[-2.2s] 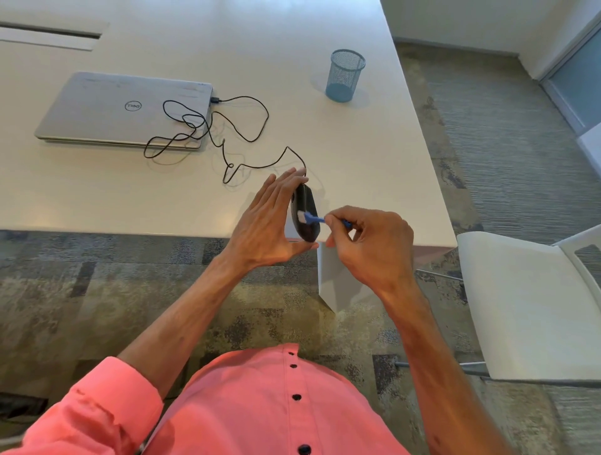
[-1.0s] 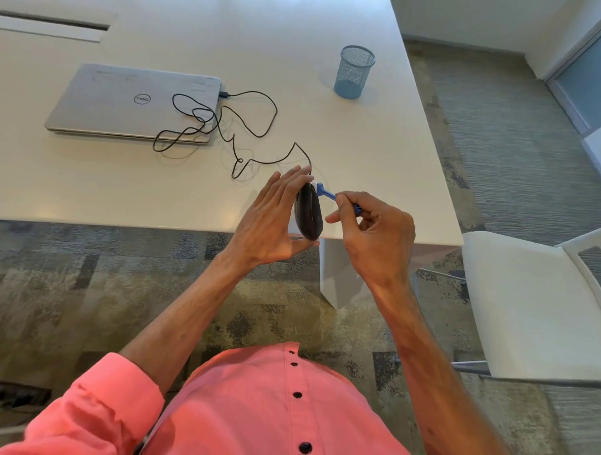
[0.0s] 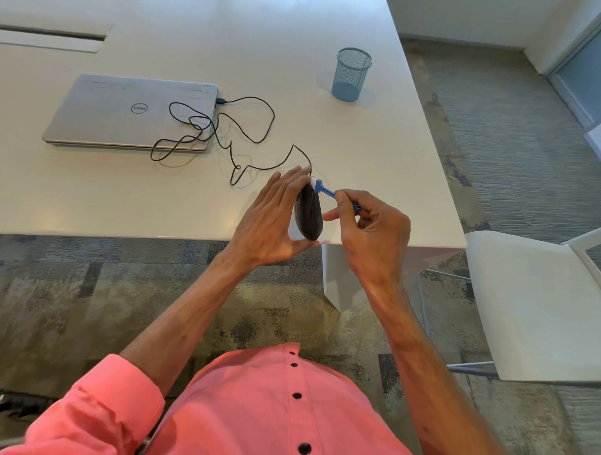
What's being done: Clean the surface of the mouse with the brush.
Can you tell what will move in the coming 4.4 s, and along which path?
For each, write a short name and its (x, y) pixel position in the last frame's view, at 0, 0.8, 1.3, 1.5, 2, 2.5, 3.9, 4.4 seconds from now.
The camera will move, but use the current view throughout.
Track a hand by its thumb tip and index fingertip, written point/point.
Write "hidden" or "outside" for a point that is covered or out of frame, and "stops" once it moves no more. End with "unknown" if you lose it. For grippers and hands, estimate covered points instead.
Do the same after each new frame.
small blue brush with white bristles: (334, 195) (336, 245) (334, 210) (345, 233) (341, 231) (348, 233) (326, 215) (323, 215)
left hand: (324, 235)/(304, 172) (319, 244)/(304, 180) (319, 246)/(296, 177) (319, 244)/(288, 174) (319, 243)/(290, 177) (321, 240)/(295, 176) (312, 252)/(298, 182) (310, 253)/(297, 183)
right hand: (343, 194)/(336, 196) (337, 234)/(340, 248) (344, 203)/(334, 210) (357, 224)/(344, 241) (356, 223)/(347, 237) (360, 224)/(353, 237) (335, 219)/(328, 215) (329, 216)/(321, 213)

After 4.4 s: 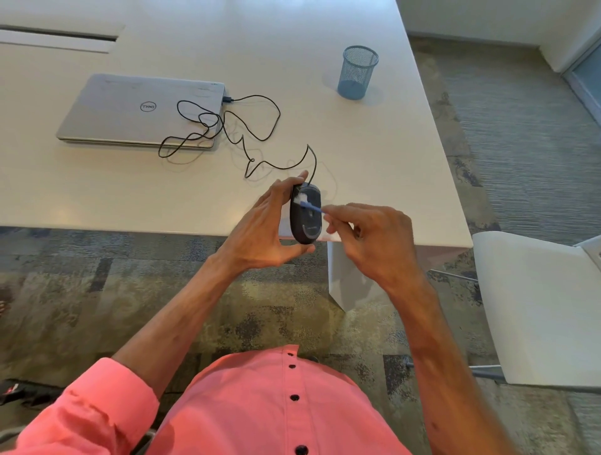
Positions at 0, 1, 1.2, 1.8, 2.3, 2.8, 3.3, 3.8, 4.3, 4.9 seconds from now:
black wired computer mouse: (306, 214) (304, 214) (301, 212) (300, 213) (299, 209) (302, 209) (302, 208) (300, 206) (297, 206) (294, 204)
small blue brush with white bristles: (325, 211) (335, 198) (326, 218) (313, 229) (329, 227) (339, 211) (339, 207) (336, 214) (330, 220) (329, 221)
left hand: (312, 249)/(301, 180) (312, 248)/(295, 178) (311, 246)/(291, 176) (309, 245)/(290, 178) (311, 243)/(290, 174) (313, 242)/(291, 173) (314, 241)/(292, 172) (313, 238)/(290, 172) (311, 238)/(286, 172) (309, 236)/(282, 170)
right hand: (331, 213)/(323, 209) (344, 198)/(338, 195) (331, 218)/(323, 219) (321, 223)/(315, 229) (337, 220)/(332, 230) (343, 205)/(337, 212) (346, 202)/(339, 206) (340, 210)/(334, 218) (335, 214)/(330, 222) (332, 215)/(326, 222)

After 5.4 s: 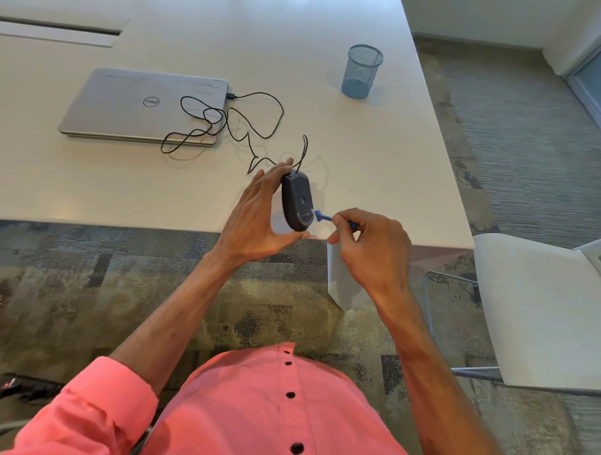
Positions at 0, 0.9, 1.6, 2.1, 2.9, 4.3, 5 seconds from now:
black wired computer mouse: (298, 201) (295, 204) (292, 205) (291, 202) (302, 203) (301, 193) (287, 178)
small blue brush with white bristles: (333, 220) (321, 191) (329, 189) (325, 197) (299, 201) (316, 183) (314, 207)
left hand: (309, 234)/(286, 166) (306, 236)/(283, 169) (303, 239)/(281, 171) (302, 234)/(284, 165) (314, 236)/(291, 163) (310, 227)/(295, 151) (302, 209)/(275, 139)
right hand: (336, 214)/(332, 222) (333, 188)/(324, 192) (339, 184)/(330, 190) (342, 192)/(334, 200) (315, 203)/(303, 208) (331, 190)/(320, 180) (321, 202)/(313, 203)

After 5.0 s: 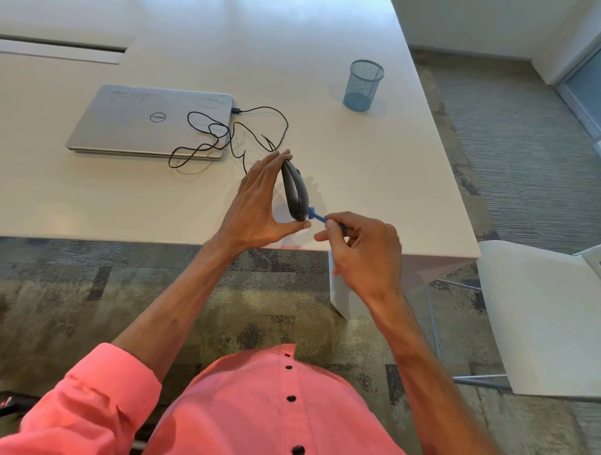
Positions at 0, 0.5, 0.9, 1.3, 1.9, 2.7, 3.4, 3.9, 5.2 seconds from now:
small blue brush with white bristles: (325, 220) (302, 228) (314, 227) (301, 227) (327, 224) (313, 231) (302, 224) (303, 199) (302, 243)
left hand: (311, 222)/(283, 153) (303, 218)/(281, 154) (308, 216)/(281, 154) (301, 221)/(282, 156) (311, 218)/(282, 155) (308, 226)/(283, 159) (300, 226)/(284, 158) (302, 223)/(289, 159) (305, 225)/(287, 159)
right hand: (333, 216)/(324, 217) (311, 230)/(301, 222) (317, 226)/(311, 223) (311, 229)/(301, 223) (335, 225)/(328, 221) (320, 235)/(312, 230) (314, 225)/(310, 231) (318, 218)/(309, 201) (311, 247)/(317, 260)

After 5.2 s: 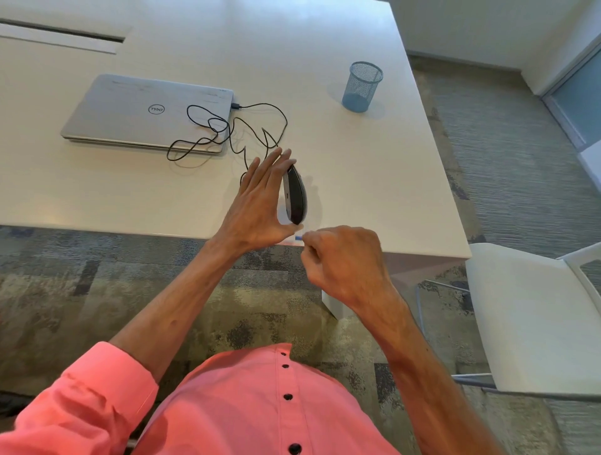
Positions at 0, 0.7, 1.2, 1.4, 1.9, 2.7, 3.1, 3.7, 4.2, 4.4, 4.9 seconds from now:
black wired computer mouse: (295, 194) (300, 200) (298, 198) (300, 198) (297, 201) (294, 192) (293, 186) (298, 185) (314, 182) (320, 176) (330, 160)
small blue brush with white bristles: (301, 238) (325, 184) (329, 185) (319, 183) (311, 188) (312, 223) (323, 213) (317, 221) (367, 182) (373, 181) (343, 138)
left hand: (303, 221)/(288, 155) (301, 227)/(294, 162) (299, 224)/(293, 160) (299, 224)/(295, 157) (302, 228)/(289, 158) (311, 222)/(279, 155) (311, 215)/(277, 155) (317, 214)/(281, 153) (330, 214)/(299, 148) (338, 207)/(302, 142) (346, 189)/(314, 128)
right hand: (310, 242)/(316, 255) (338, 192)/(332, 184) (344, 194)/(336, 188) (335, 196)/(326, 184) (331, 201)/(322, 188) (326, 222)/(314, 222) (336, 211)/(327, 212) (331, 213)/(321, 216) (381, 185)/(375, 178) (392, 182)/(376, 187) (352, 149)/(341, 157)

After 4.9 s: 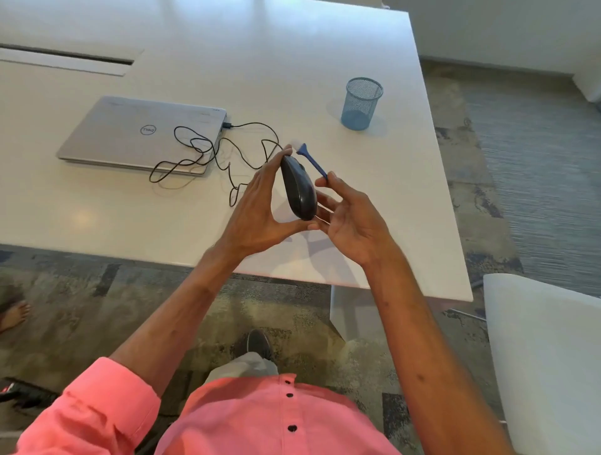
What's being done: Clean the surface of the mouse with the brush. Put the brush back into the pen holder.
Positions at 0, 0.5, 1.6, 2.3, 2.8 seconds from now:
black wired computer mouse: (300, 189) (291, 160) stops
small blue brush with white bristles: (316, 164) (301, 145) (328, 137) (322, 147) (364, 73)
left hand: (318, 220)/(286, 152) (302, 189)/(285, 133) (296, 177)/(284, 133) (298, 139)/(289, 112) (326, 102)/(316, 71)
right hand: (326, 176)/(314, 184) (313, 149)/(302, 158) (328, 151)/(322, 149) (323, 145)/(323, 150) (364, 73)/(366, 79)

